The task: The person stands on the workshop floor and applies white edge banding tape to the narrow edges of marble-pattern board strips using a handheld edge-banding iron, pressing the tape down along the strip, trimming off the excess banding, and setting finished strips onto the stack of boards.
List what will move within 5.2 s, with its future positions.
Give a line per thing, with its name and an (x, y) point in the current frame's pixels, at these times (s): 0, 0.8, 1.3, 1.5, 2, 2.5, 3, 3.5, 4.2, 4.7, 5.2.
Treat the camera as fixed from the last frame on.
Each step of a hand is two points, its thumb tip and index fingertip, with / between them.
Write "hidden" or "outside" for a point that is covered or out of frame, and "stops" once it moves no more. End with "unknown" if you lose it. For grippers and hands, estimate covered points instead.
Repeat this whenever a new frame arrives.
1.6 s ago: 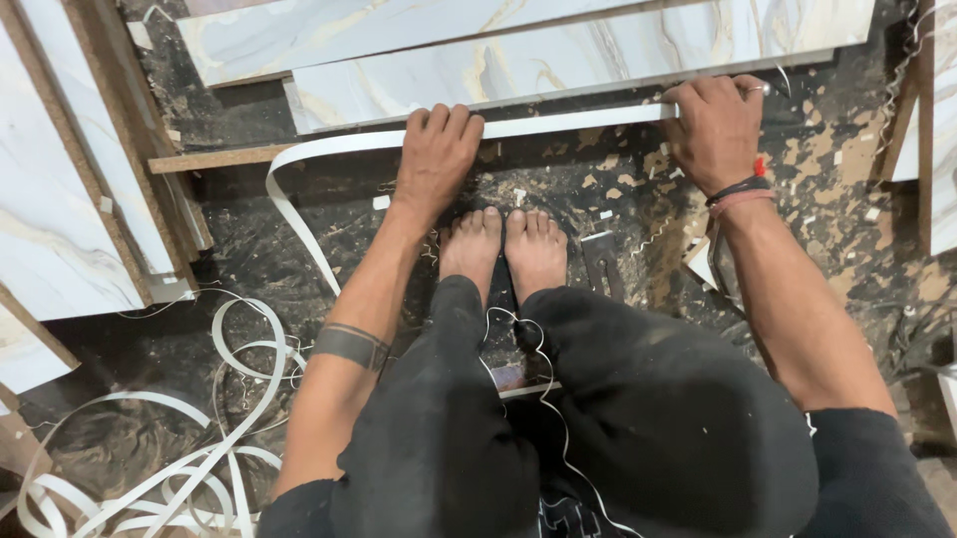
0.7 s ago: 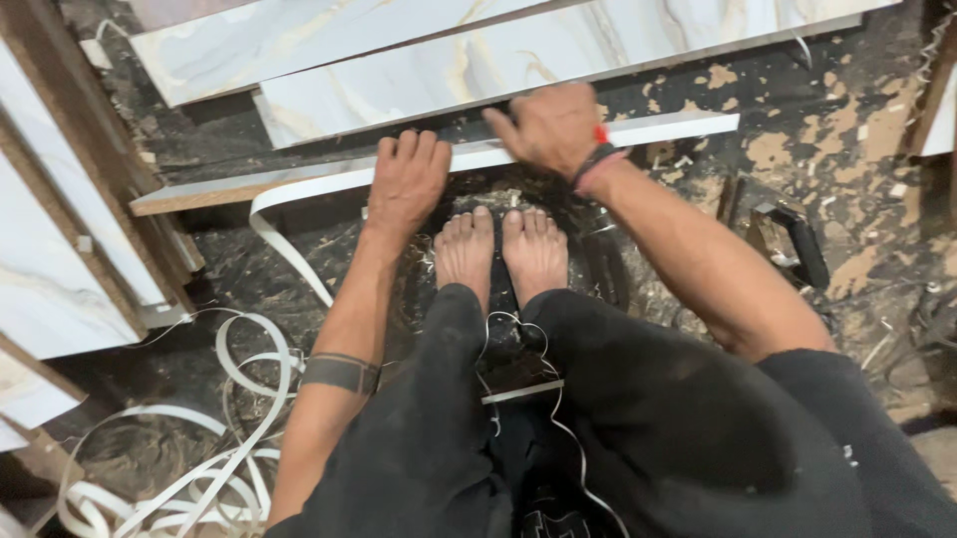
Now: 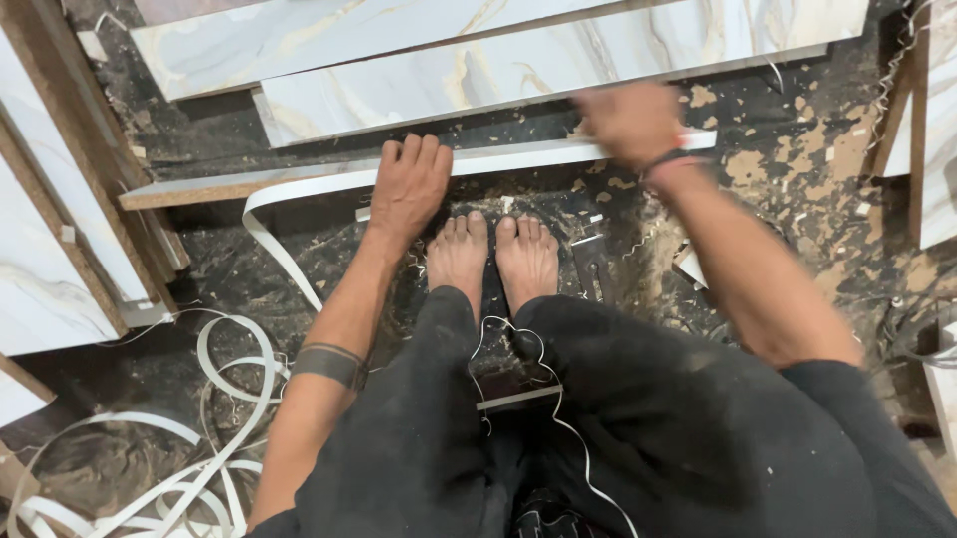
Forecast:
white marble-pattern board strip: (419, 164) (424, 164) (426, 163) (421, 165) (413, 169) (409, 168) (406, 167) (411, 171) (542, 141) (629, 137) (627, 137)
white edge banding tape: (272, 250) (269, 244) (271, 250) (269, 251) (269, 255) (267, 254) (267, 254) (267, 257) (213, 342) (288, 277) (284, 271)
left hand: (440, 168)/(436, 165) (433, 171)/(431, 164) (436, 170)/(432, 165) (436, 171)/(433, 166) (436, 171)/(434, 164) (437, 171)/(433, 164) (436, 172)/(433, 166) (439, 173)/(436, 166) (422, 176)/(415, 159) (433, 186)/(428, 167) (426, 177)/(422, 157)
right hand: (553, 84)/(559, 96) (607, 110)/(636, 120) (812, 22)/(763, 61) (743, 75)/(724, 90) (708, 137)/(718, 141) (706, 128)/(706, 134) (727, 78)/(736, 99) (560, 117)/(584, 125) (611, 128)/(595, 110) (791, 218)/(808, 213) (776, 219)/(781, 204)

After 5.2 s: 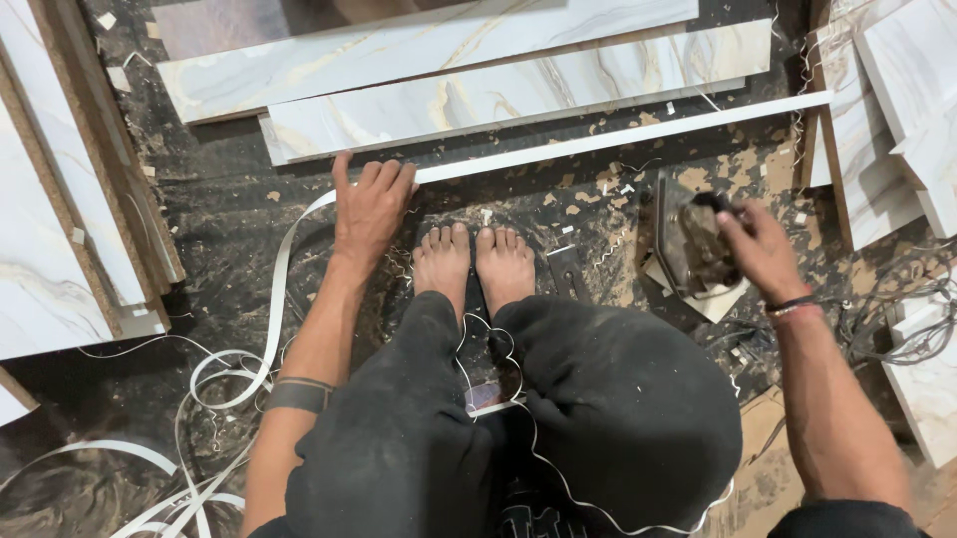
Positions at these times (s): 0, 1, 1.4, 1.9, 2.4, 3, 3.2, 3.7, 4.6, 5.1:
white marble-pattern board strip: (586, 145) (573, 147) (562, 150) (565, 150) (568, 150) (559, 151) (564, 150) (565, 150) (524, 159) (525, 161)
white edge banding tape: (281, 269) (258, 290) (258, 288) (264, 287) (258, 298) (254, 288) (255, 291) (239, 305) (202, 329) (198, 332)
metal iron with black handle: (700, 239) (461, 161) (562, 140) (609, 139) (408, 180) (606, 135) (663, 122) (439, 172) (262, 216) (260, 222)
left hand: (413, 185)/(410, 167) (404, 190)/(397, 175) (399, 191)/(387, 173) (402, 190)/(388, 179) (383, 193)/(375, 181) (367, 200)/(364, 183) (375, 201)/(372, 185) (372, 198)/(364, 184) (334, 193)/(324, 190) (327, 192)/(321, 192)
right hand: (723, 218)/(726, 208) (482, 132)/(499, 117) (604, 114)/(618, 99) (651, 110)/(656, 97) (424, 164)/(437, 137) (647, 106)/(658, 90) (708, 89)/(718, 92) (490, 143)/(498, 125) (341, 175)/(357, 161) (336, 175)/(352, 163)

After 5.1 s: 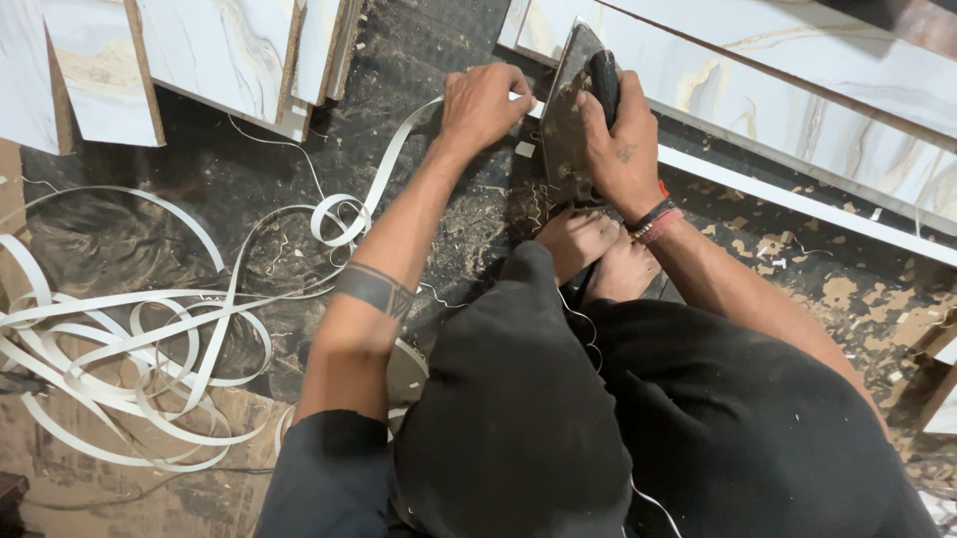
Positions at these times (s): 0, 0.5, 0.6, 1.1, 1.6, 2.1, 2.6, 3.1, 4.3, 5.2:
white marble-pattern board strip: (755, 190) (773, 194) (773, 194) (773, 194) (791, 201) (795, 202) (804, 204) (778, 193) (827, 210) (840, 205)
white edge banding tape: (384, 172) (358, 181) (344, 194) (325, 206) stops
metal iron with black handle: (579, 114) (595, 124) (598, 125) (655, 136) (896, 213) (924, 222) (865, 190) (667, 116) (946, 225) (773, 136)
left hand: (533, 100)/(523, 97) (491, 125)/(491, 123) (466, 137)/(462, 120) (511, 126)/(520, 86) (545, 118)/(548, 113) (658, 145)/(668, 131) (543, 124)/(551, 106) (494, 133)/(505, 99) (548, 106)/(555, 96) (531, 123)/(534, 91)
right hand: (585, 95)/(601, 92) (583, 96)/(603, 89) (582, 95)/(603, 87) (596, 111)/(620, 95) (803, 181)/(814, 187) (840, 194)/(849, 207) (746, 158)/(759, 150) (577, 92)/(599, 78) (815, 182)/(818, 187) (611, 119)/(628, 92)

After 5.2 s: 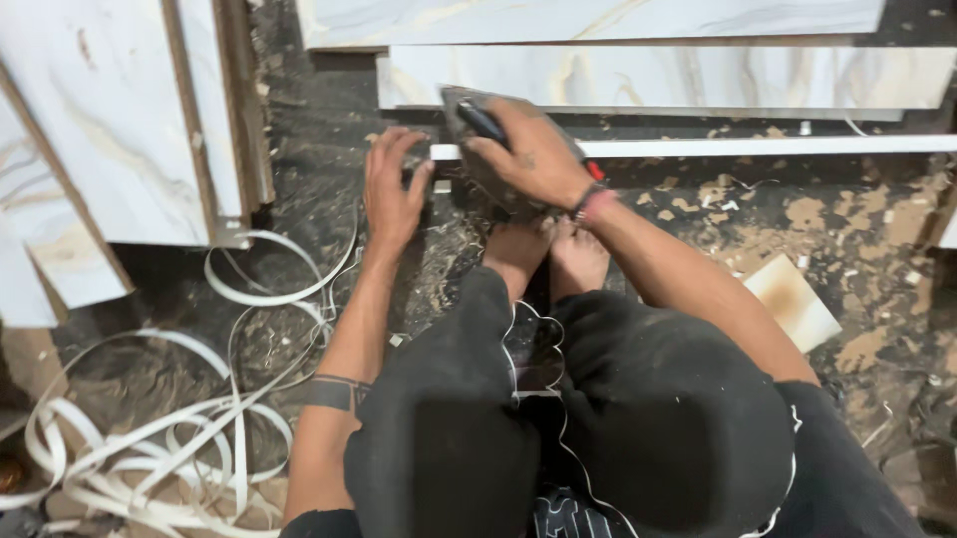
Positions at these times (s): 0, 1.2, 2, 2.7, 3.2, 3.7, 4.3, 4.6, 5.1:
white marble-pattern board strip: (703, 148) (739, 149) (681, 138) (668, 159) (672, 162) (648, 165) (663, 156) (659, 158) (663, 168)
metal iron with black handle: (490, 146) (816, 276) (800, 271) stops
left hand: (427, 166)/(418, 139) (485, 172)/(481, 128) (483, 174)/(474, 95) (498, 135)/(490, 145) (483, 137)/(463, 145) (512, 145)/(487, 137) (425, 140)/(413, 147) (417, 141)/(407, 153) (415, 150)/(405, 160)
right hand: (477, 143)/(488, 114) (822, 204)/(833, 205) (599, 142)/(619, 138) (495, 141)/(523, 154) (673, 122)/(688, 144) (563, 181)/(575, 132) (490, 200)/(488, 143) (611, 196)/(616, 133) (669, 194)/(667, 145)

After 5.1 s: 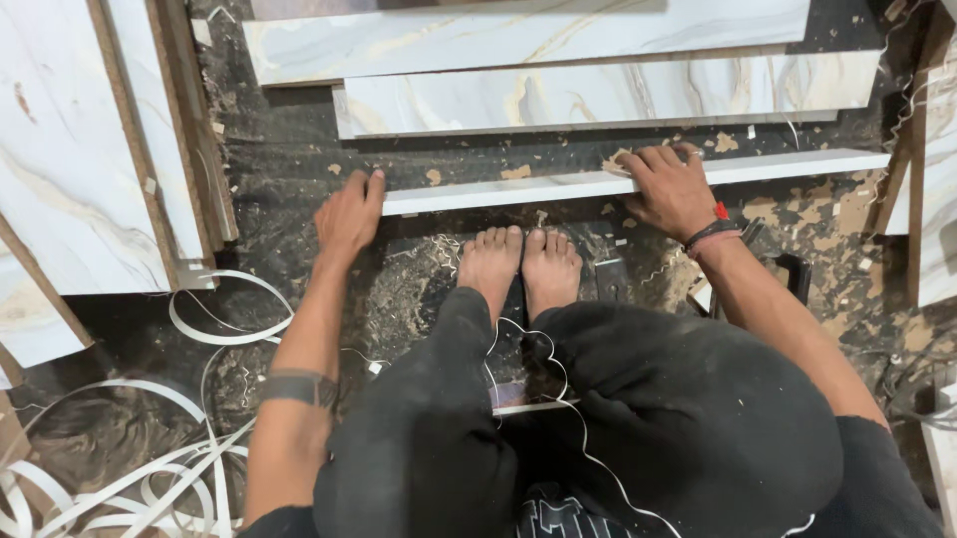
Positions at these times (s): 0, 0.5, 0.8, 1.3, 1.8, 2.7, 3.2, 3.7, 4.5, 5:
white marble-pattern board strip: (621, 181) (620, 201) (618, 202) (616, 204) (619, 202) (619, 204) (617, 207) (608, 208) (624, 111) (601, 111)
left hand: (378, 178)/(370, 188) (390, 216)/(375, 201) (388, 218)/(374, 203) (386, 222)/(376, 204) (390, 220)/(382, 204) (389, 224)/(378, 206) (386, 231)/(372, 210) (382, 231)/(370, 210) (349, 136)/(333, 111) (362, 216)/(360, 195)
right hand: (630, 204)/(623, 158) (638, 223)/(621, 172) (623, 235)/(617, 174) (596, 234)/(616, 175) (554, 234)/(590, 174) (574, 234)/(589, 177) (508, 246)/(531, 188) (551, 242)/(553, 183) (648, 141)/(657, 83) outside

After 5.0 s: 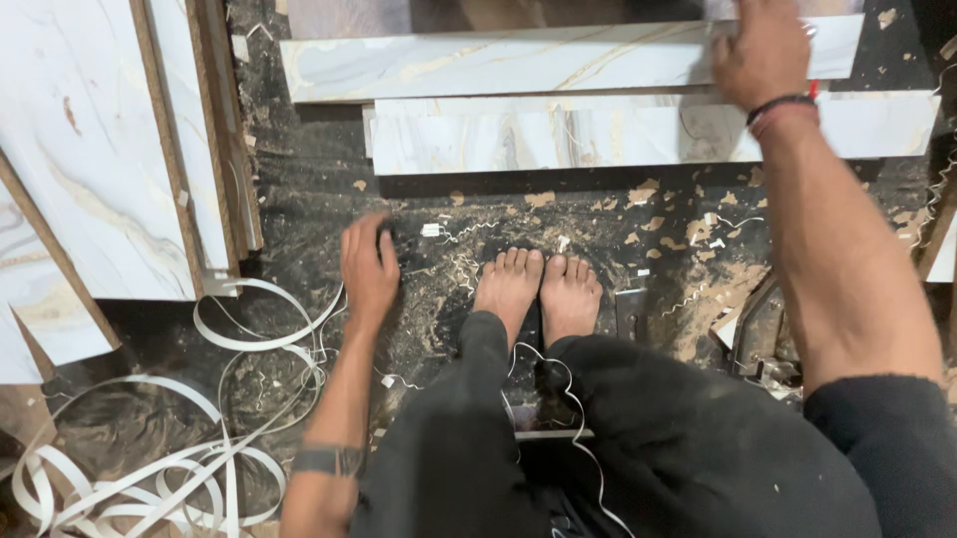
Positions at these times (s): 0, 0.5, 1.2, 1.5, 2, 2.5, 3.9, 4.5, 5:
white edge banding tape: (257, 344) (257, 344) (251, 353) (274, 349) (293, 353) (336, 325) (433, 315) (430, 280) (450, 277)
dark glossy board strip with raw edge: (576, 13) (587, 19) (588, 32) (558, 186) (544, 202) (535, 212) (543, 214) (529, 216) (536, 215)
left hand: (384, 235)/(384, 213) (408, 256)/(413, 244) (356, 296)/(332, 276) (372, 284)/(363, 277) (478, 290)/(468, 284) (528, 285)/(534, 253) (555, 247)/(552, 233) (569, 251)/(582, 219) (606, 237)/(626, 211)
right hand: (711, 26)/outside (710, 39)/(718, 20) (745, 67)/(727, 59) (700, 209)/(688, 198) (637, 210)/(633, 202) (602, 218)/(598, 204) (741, 233)/(742, 217) (745, 224)/(747, 206) (744, 223)/(744, 207)

